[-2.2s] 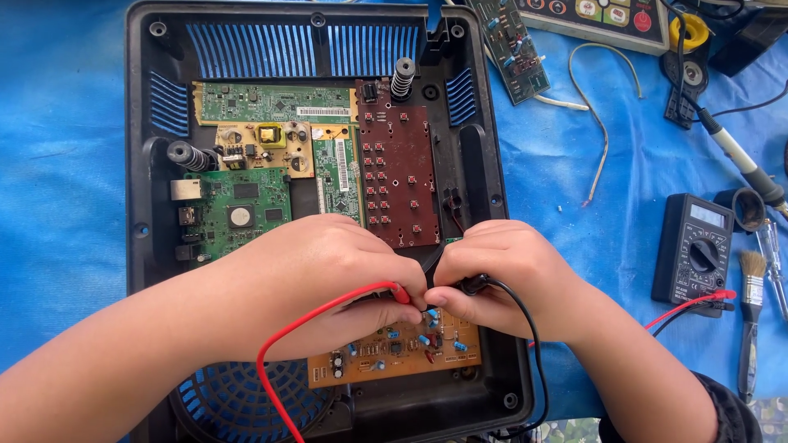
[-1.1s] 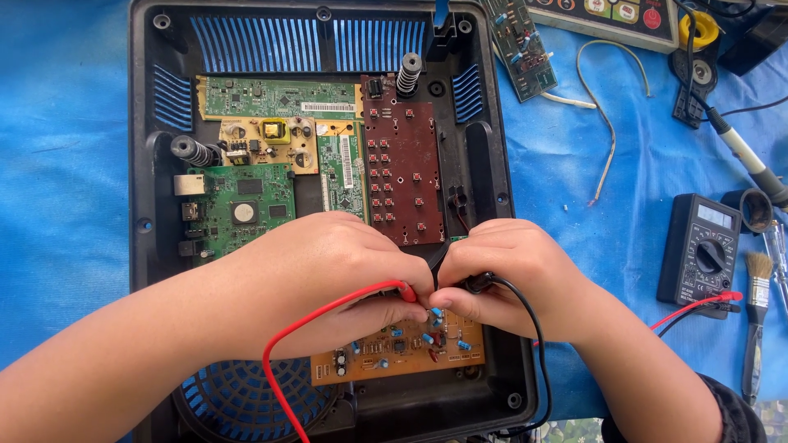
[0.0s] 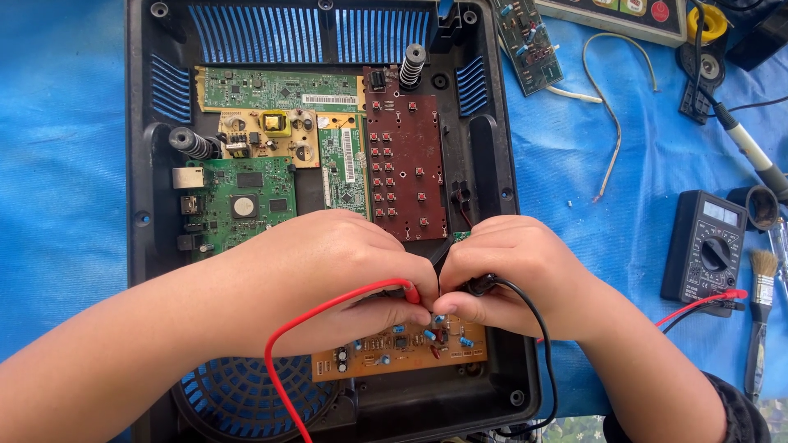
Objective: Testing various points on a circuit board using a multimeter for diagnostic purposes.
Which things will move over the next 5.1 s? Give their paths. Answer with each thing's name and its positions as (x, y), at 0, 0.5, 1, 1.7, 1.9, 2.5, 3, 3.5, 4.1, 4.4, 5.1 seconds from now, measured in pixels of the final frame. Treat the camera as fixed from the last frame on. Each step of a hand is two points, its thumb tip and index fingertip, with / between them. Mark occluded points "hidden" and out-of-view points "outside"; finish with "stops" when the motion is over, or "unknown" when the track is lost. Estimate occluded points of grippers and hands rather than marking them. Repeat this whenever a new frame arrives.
red multimeter probe: (411, 292) (413, 294) (415, 298) (414, 303) (416, 313) (413, 337) (413, 337) (412, 340) (415, 335) (413, 327) (403, 317)
black multimeter probe: (475, 285) (476, 288) (484, 284) (482, 297) (488, 298) (509, 321) (482, 353) (479, 356) (490, 350) (482, 339) (466, 335)
left hand: (421, 315)/(419, 322) (419, 311)/(423, 321) (425, 318)/(426, 324) (428, 322)/(430, 330) (430, 334)/(427, 336) (425, 361)/(425, 360) (422, 354)/(413, 357) (422, 357)/(396, 355) (426, 357)/(409, 352) (421, 347)/(410, 348) (415, 343)/(409, 335)
right hand: (437, 307)/(447, 299) (438, 314)/(448, 304) (448, 303)/(454, 298) (456, 329)/(461, 308) (461, 332)/(466, 314) (456, 334)/(467, 328) (434, 361)/(462, 345) (440, 398)/(453, 349) (448, 390)/(456, 345) (442, 378)/(450, 339) (434, 375)/(440, 328)

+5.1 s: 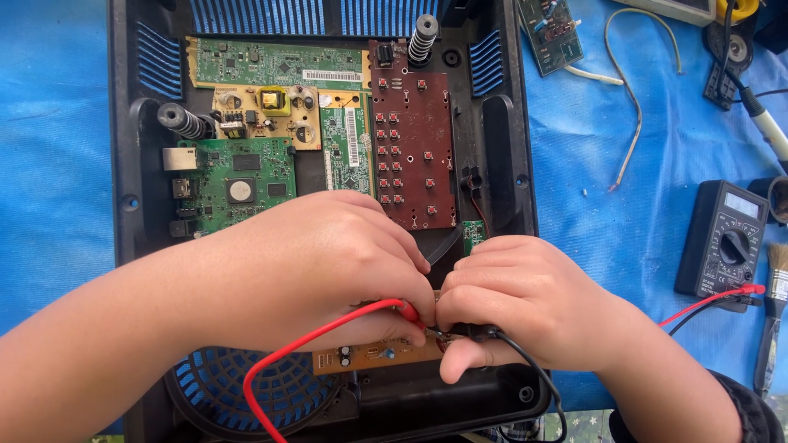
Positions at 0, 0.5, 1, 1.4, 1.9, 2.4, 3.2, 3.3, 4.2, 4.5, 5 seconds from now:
red multimeter probe: (409, 313) (399, 308) (396, 305) (398, 305) (401, 306) (402, 306) (410, 317) (403, 326) (412, 346) (409, 353) (403, 363)
black multimeter probe: (475, 332) (459, 350) (449, 363) (453, 355) (460, 344) (458, 340) (499, 331) (495, 323) (497, 307) stops
left hand: (422, 341)/(415, 331) (412, 329)/(404, 335) (404, 318)/(399, 331) (415, 332)/(396, 331) (414, 334)/(401, 328) (418, 330)/(402, 328) (432, 333)/(421, 331) (432, 342)/(419, 342) (443, 316)/(407, 330) (449, 327)/(411, 335) (453, 334)/(418, 334)
right hand: (442, 374)/(447, 323) (421, 390)/(446, 330) (402, 394)/(445, 337) (409, 389)/(441, 335) (416, 380)/(446, 328) (417, 374)/(443, 326) (457, 344)/(476, 323) (451, 333)/(484, 315) (455, 307)/(488, 305) (453, 306)/(483, 306) (452, 312)/(482, 307)

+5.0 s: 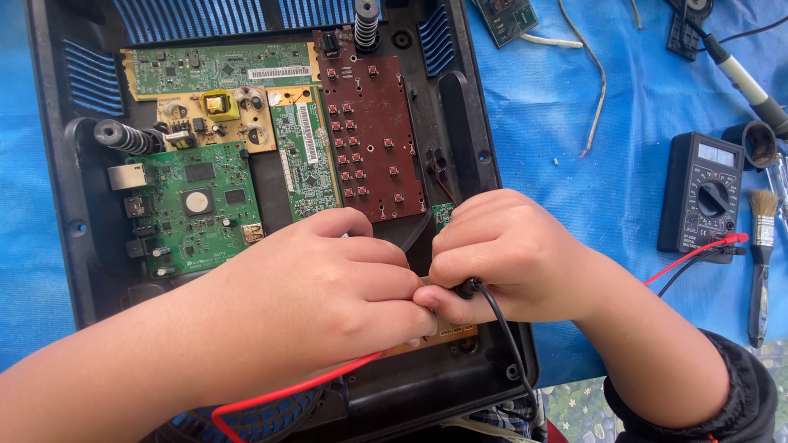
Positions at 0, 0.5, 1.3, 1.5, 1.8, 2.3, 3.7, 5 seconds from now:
red multimeter probe: (377, 356) (388, 360) (397, 366) (397, 365) (397, 366) (398, 366) (399, 381) (403, 369)
black multimeter probe: (465, 289) (467, 290) (468, 291) (468, 289) (467, 290) (467, 288) (466, 286) (485, 280)
left hand: (425, 321)/(391, 324) (412, 319)/(406, 322) (428, 316)/(411, 318) (430, 318)/(409, 321) (428, 316)/(410, 321) (431, 323)/(409, 321) (422, 313)/(426, 325) (440, 364)/(415, 339)
right hand: (419, 298)/(455, 290) (420, 301)/(453, 290) (426, 306)/(452, 293) (426, 304)/(453, 292) (423, 306)/(453, 292) (427, 307)/(457, 289) (421, 289)/(470, 288) (446, 295)/(465, 291)

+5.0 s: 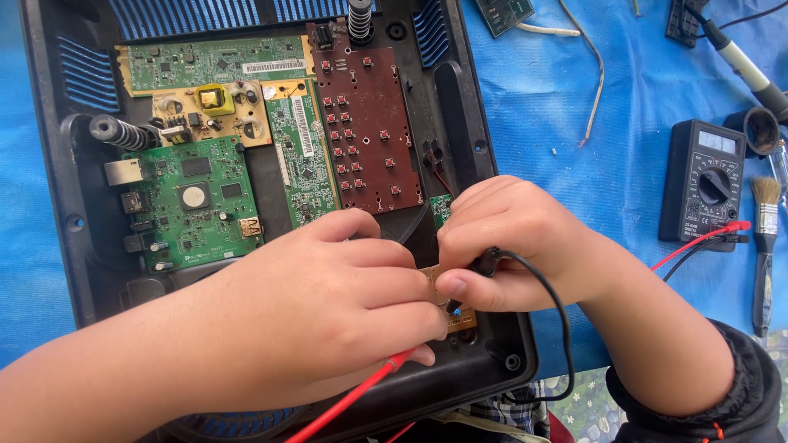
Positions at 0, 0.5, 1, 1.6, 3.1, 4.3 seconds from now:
red multimeter probe: (399, 359) (364, 363) (373, 356) (371, 361) (370, 349) (369, 350)
black multimeter probe: (480, 269) (479, 301) (473, 323) (461, 334) (459, 329) (460, 326)
left hand: (436, 354)/(411, 330) (393, 374)/(383, 362) (404, 362)/(366, 347) (395, 346)/(352, 347) (387, 341)/(367, 342) (395, 339)/(360, 345)
right hand: (440, 284)/(461, 281) (449, 325)/(447, 313) (420, 335)/(438, 322) (410, 345)/(445, 322) (406, 340)/(433, 318) (408, 334)/(426, 320)

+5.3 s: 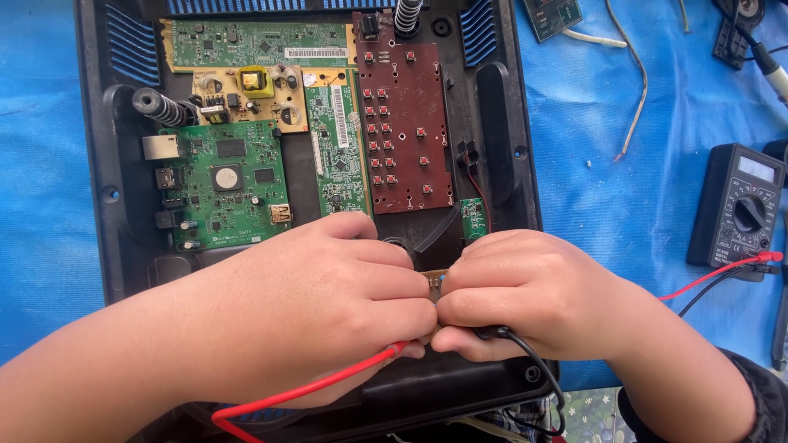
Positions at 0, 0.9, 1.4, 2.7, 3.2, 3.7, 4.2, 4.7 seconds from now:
red multimeter probe: (395, 349) (395, 338) (392, 337) (394, 331) (399, 329) stops
left hand: (411, 344)/(385, 343) (421, 335)/(386, 336) (421, 334)/(389, 333) (408, 327)/(385, 337) (414, 330)/(389, 336) (418, 335)/(388, 339) (416, 335)/(398, 339) (416, 337)/(402, 341)
right hand: (439, 344)/(447, 326) (431, 335)/(441, 328) (451, 317)/(453, 330) (434, 342)/(427, 334) (433, 351)/(428, 339) (439, 355)/(429, 342) (433, 347)/(426, 337) (433, 351)/(430, 336)

